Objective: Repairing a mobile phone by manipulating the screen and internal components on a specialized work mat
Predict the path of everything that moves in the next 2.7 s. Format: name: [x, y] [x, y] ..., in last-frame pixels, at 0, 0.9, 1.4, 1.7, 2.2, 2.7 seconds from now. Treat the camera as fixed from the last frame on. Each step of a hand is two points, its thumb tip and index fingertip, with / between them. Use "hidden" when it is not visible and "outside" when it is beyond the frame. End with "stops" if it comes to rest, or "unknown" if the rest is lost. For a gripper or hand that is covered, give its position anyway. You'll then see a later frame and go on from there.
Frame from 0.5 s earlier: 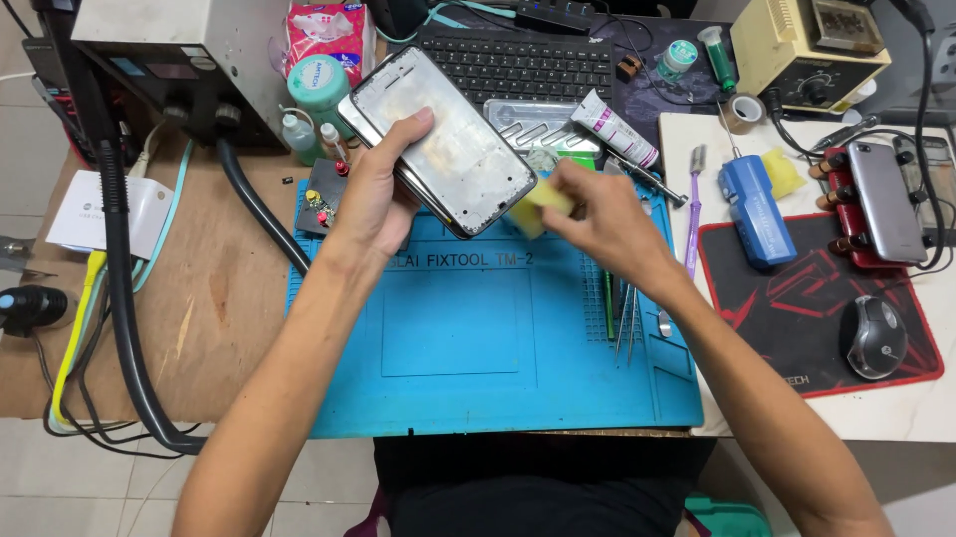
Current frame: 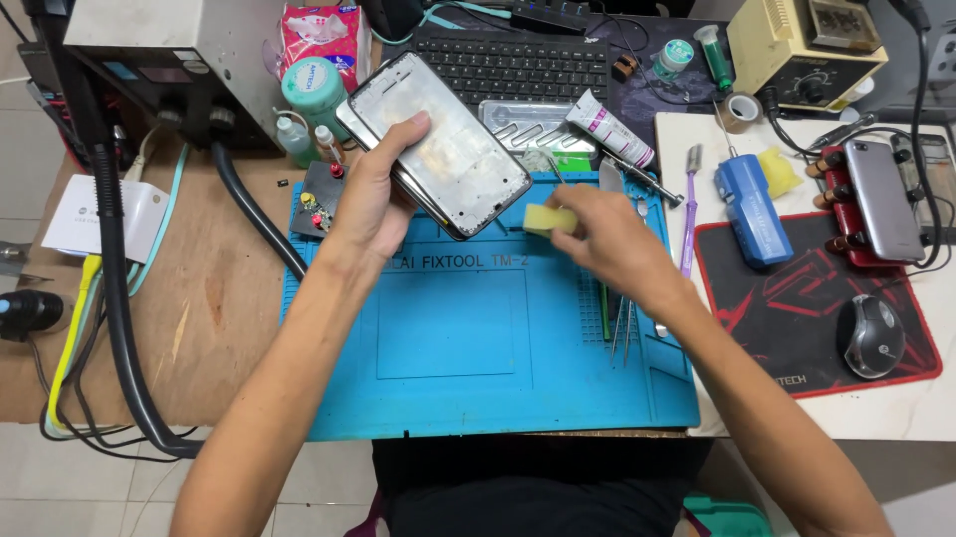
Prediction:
small yellow sponge: [548, 219] [528, 217] [527, 239] [525, 284] [602, 222] [534, 227]
left hand: [434, 108]/[422, 107] [440, 107]/[430, 109] [450, 111]/[436, 112] [453, 120]/[438, 120] [453, 121]/[439, 119] [439, 120]/[429, 120]
right hand: [556, 229]/[548, 210] [528, 233]/[516, 202] [546, 257]/[533, 240] [538, 297]/[526, 281] [613, 244]/[615, 214] [551, 243]/[539, 227]

